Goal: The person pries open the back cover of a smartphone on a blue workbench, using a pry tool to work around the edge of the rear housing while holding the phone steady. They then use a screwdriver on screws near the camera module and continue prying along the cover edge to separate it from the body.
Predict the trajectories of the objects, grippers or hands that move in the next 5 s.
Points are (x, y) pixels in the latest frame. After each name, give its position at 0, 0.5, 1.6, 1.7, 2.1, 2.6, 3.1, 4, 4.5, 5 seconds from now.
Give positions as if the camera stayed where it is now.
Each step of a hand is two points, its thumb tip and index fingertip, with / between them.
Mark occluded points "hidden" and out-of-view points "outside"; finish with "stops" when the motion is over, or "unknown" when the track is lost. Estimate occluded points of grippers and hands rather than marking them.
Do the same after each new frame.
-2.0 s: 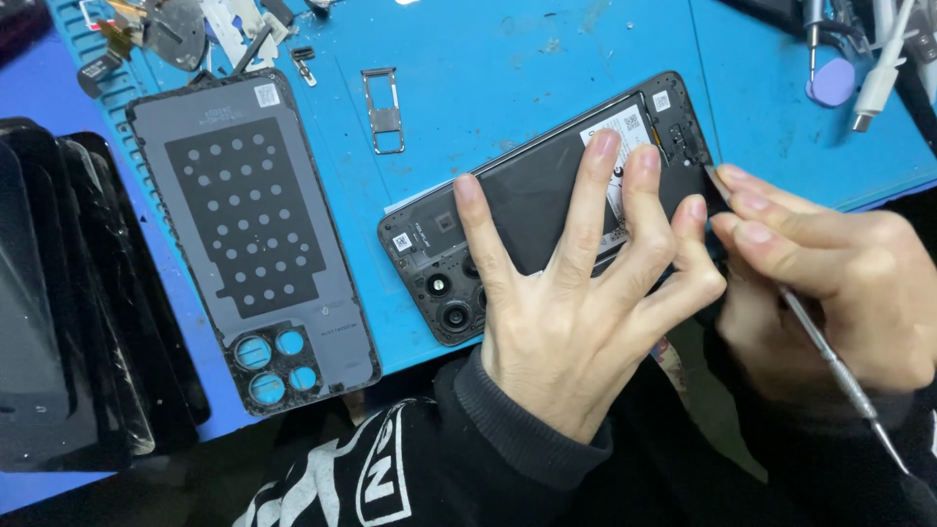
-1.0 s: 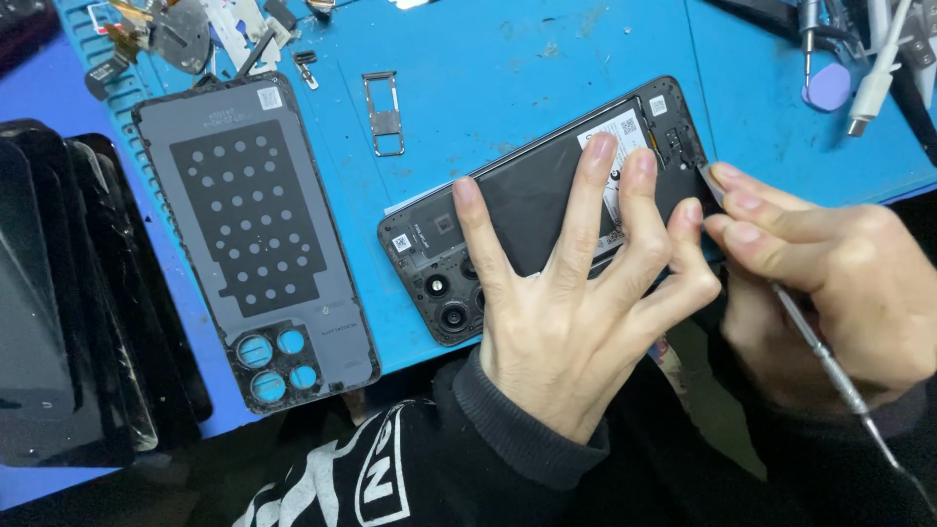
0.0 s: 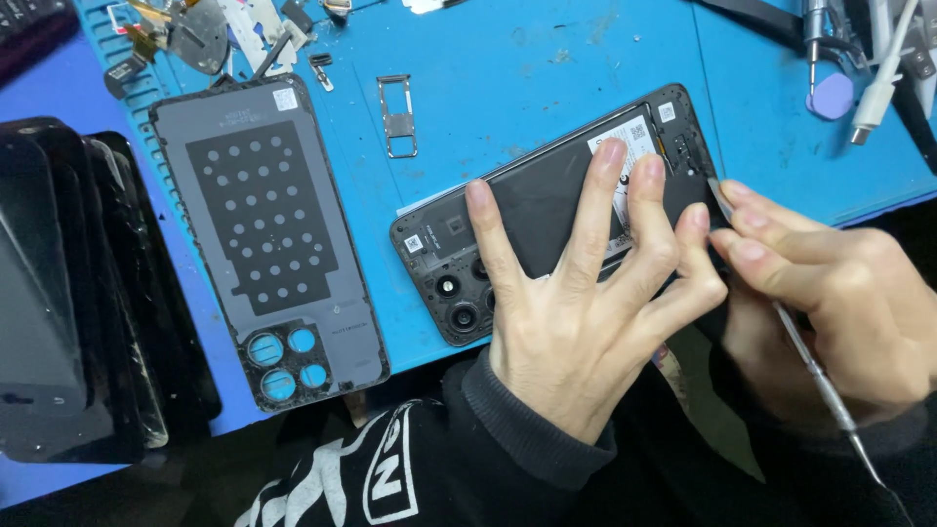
double-ended metal pry tool: (801, 348) (829, 338) (804, 318) (811, 341) (795, 316) (803, 311) (801, 308) (802, 321) (814, 320) (825, 330)
right hand: (727, 232)/(748, 224) (730, 226)/(746, 216) (717, 205)/(730, 202) (711, 211)/(732, 211) (707, 211)/(741, 212) (713, 212)/(745, 217) (712, 207)/(738, 213) (724, 222)/(736, 217) (721, 222)/(738, 225) (725, 225)/(745, 231)

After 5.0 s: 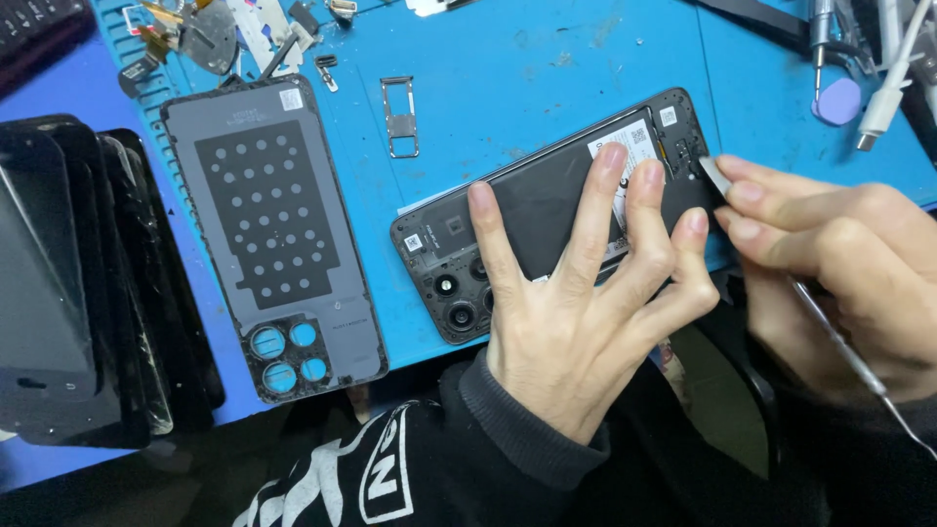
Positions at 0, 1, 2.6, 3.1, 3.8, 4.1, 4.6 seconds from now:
double-ended metal pry tool: (832, 331) (826, 327) (918, 229) (919, 269) outside (906, 344) (791, 394)
right hand: (731, 224)/(751, 230) (722, 208)/(741, 217) (820, 180)/(858, 187) (801, 229)/(820, 205) (857, 245)/(842, 242) (802, 270)/(846, 290) (733, 248)/(752, 258)

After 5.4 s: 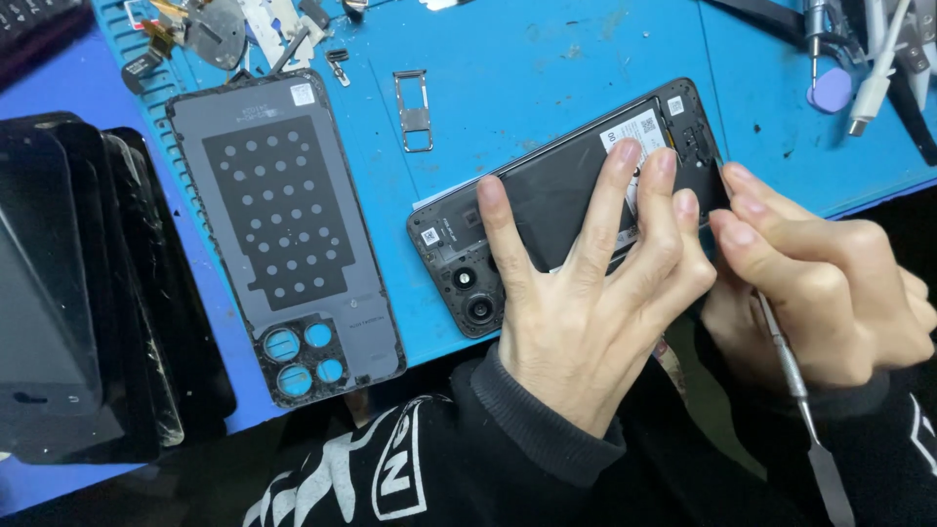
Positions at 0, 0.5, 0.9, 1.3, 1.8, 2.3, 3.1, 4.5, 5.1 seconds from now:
double-ended metal pry tool: (779, 341) (809, 332) (795, 314) (795, 293) (798, 281) (787, 305) (798, 300) (787, 291) (793, 249)
right hand: (742, 220)/(741, 227) (732, 199)/(743, 202) (728, 195)/(728, 197) (722, 186)/(730, 187) (725, 178)/(736, 182) (713, 185)/(729, 186) (723, 180)/(735, 181) (697, 167)/(715, 176) (699, 154)/(711, 153)

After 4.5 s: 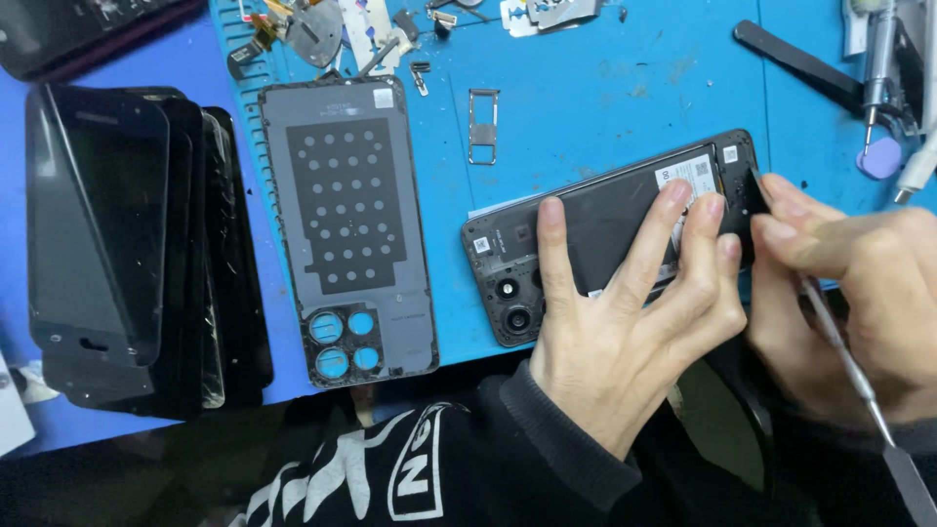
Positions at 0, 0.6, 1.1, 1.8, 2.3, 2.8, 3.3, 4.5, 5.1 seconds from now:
double-ended metal pry tool: (837, 343) (847, 302) (856, 284) (877, 150) (913, 242) outside outside hidden (897, 183)
left hand: (699, 306)/(720, 247) (702, 303)/(714, 257) (695, 303)/(704, 259) (697, 309)/(704, 267) (695, 306)/(702, 264) (736, 319)/(758, 248) (693, 370)/(703, 242) (716, 338)/(681, 177) (710, 388)/(691, 240)
right hand: (757, 209)/(777, 221) (760, 196)/(775, 197) (749, 186)/(766, 183) (781, 184)/(779, 179) (824, 184)/(827, 178) (852, 264)/(857, 270) outside/(922, 239) outside/(936, 178) (830, 170)/(807, 171)

